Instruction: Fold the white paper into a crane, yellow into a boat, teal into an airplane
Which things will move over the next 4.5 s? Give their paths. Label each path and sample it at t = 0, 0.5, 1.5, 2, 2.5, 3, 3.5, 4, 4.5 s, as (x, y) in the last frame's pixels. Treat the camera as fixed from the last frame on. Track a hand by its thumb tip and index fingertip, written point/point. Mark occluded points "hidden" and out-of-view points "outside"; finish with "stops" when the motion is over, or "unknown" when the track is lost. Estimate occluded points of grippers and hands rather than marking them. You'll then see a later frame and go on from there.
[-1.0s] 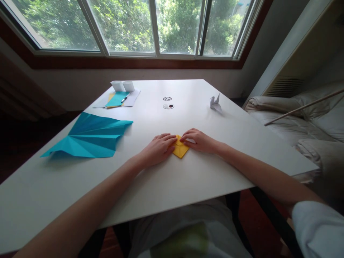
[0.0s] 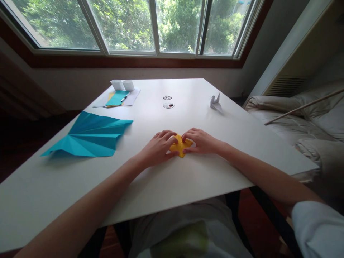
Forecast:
yellow origami paper boat: (180, 145) (180, 145) (180, 148) (181, 149) (181, 147) (181, 146) (181, 145) (178, 140) (178, 137)
left hand: (178, 153)/(179, 144) (176, 152)/(177, 150) (173, 143)/(177, 143) (173, 147)/(181, 147) (170, 147)/(178, 148) (170, 147)/(173, 147) (170, 144)/(174, 143) (166, 138)/(170, 137) (170, 138)/(168, 137)
right hand: (184, 153)/(183, 143) (187, 153)/(183, 144) (185, 140)/(179, 139) (182, 141)/(180, 140) (186, 142)/(180, 139) (188, 141)/(182, 139) (187, 141)/(183, 141) (189, 146)/(182, 141) (190, 136)/(187, 132)

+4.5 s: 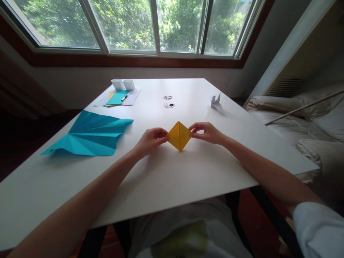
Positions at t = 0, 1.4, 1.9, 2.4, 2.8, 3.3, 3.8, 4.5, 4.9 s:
yellow origami paper boat: (180, 136) (180, 145) (181, 146) (181, 145) (180, 146) (180, 146) (178, 144) stops
left hand: (171, 138)/(169, 136) (170, 143)/(173, 144) (175, 151)/(185, 152) (170, 153)/(185, 152) (170, 155)/(183, 151) (172, 151)/(180, 148) (175, 141)/(174, 139) (178, 139)/(178, 138) (181, 140)/(178, 138)
right hand: (191, 136)/(188, 132) (189, 144)/(186, 144) (188, 145)/(185, 145) (187, 145)/(182, 144) (187, 144)/(183, 143) (184, 144)/(182, 141) (186, 144)/(182, 142) (180, 148)/(180, 140) (181, 146)/(180, 141)

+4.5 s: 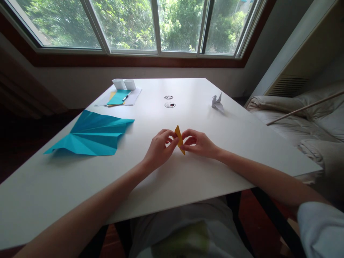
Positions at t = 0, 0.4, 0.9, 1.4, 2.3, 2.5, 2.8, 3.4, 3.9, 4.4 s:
left hand: (179, 139)/(178, 138) (182, 140)/(178, 138) (175, 133)/(175, 132) (175, 132)/(178, 133) (184, 147)/(183, 144) (184, 147)/(183, 145) (180, 136)/(176, 137) (178, 136)/(176, 135) (179, 137)/(178, 136) (179, 139)/(178, 139)
right hand: (181, 148)/(181, 140) (181, 147)/(181, 141) (185, 136)/(181, 131) (186, 133)/(183, 131) (187, 131)/(187, 133) (188, 130)/(188, 134) (184, 136)/(184, 136) (183, 140)/(182, 139) (186, 135)/(184, 135) (187, 139)/(187, 140)

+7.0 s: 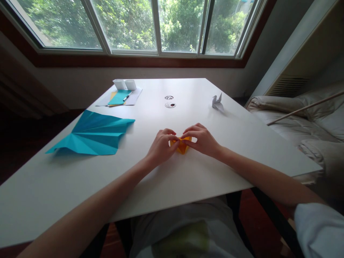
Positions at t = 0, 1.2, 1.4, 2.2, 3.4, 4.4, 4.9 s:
yellow origami paper boat: (182, 145) (182, 131) (180, 131) (181, 132) (185, 136) (181, 139) (181, 140)
left hand: (179, 141)/(181, 142) (182, 138)/(184, 132) (180, 136)/(181, 132) (179, 134)/(179, 135) (172, 136)/(174, 136) (176, 140)/(177, 135) (178, 138)/(178, 133)
right hand: (184, 141)/(181, 140) (187, 131)/(189, 133) (185, 132)/(186, 133) (183, 145)/(181, 144) (191, 140)/(193, 139) (184, 140)/(187, 140) (185, 140)/(186, 140)

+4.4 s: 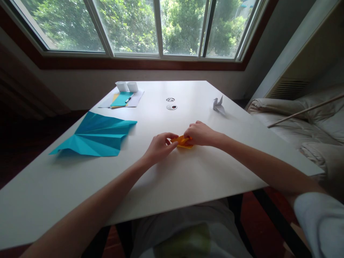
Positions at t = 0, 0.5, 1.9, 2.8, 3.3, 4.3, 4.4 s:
yellow origami paper boat: (184, 142) (185, 142) (231, 119) stops
large creased teal paper sheet: (97, 135) (97, 135) (97, 135) (97, 135) (116, 133) (184, 162) (184, 163)
left hand: (179, 143)/(180, 138) (181, 141)/(181, 135) (173, 136)/(174, 137) (107, 120)/(103, 120) (136, 129)/(129, 124) (186, 158)/(193, 148) (183, 153)/(187, 140)
right hand: (187, 142)/(190, 142) (188, 142)/(188, 142) (234, 118)/(230, 118) (200, 138)/(198, 139) (199, 140)/(197, 141) (189, 142)/(188, 138) (188, 143)/(185, 137)

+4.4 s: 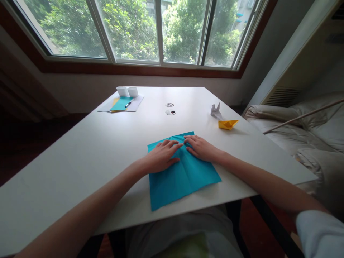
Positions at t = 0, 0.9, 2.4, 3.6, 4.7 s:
large creased teal paper sheet: (181, 168) (178, 158) (186, 143) (188, 155) (186, 154)
left hand: (180, 159)/(184, 146) (175, 153)/(172, 137) (165, 143)/(165, 141) (169, 157)/(176, 155) (175, 163)/(164, 144)

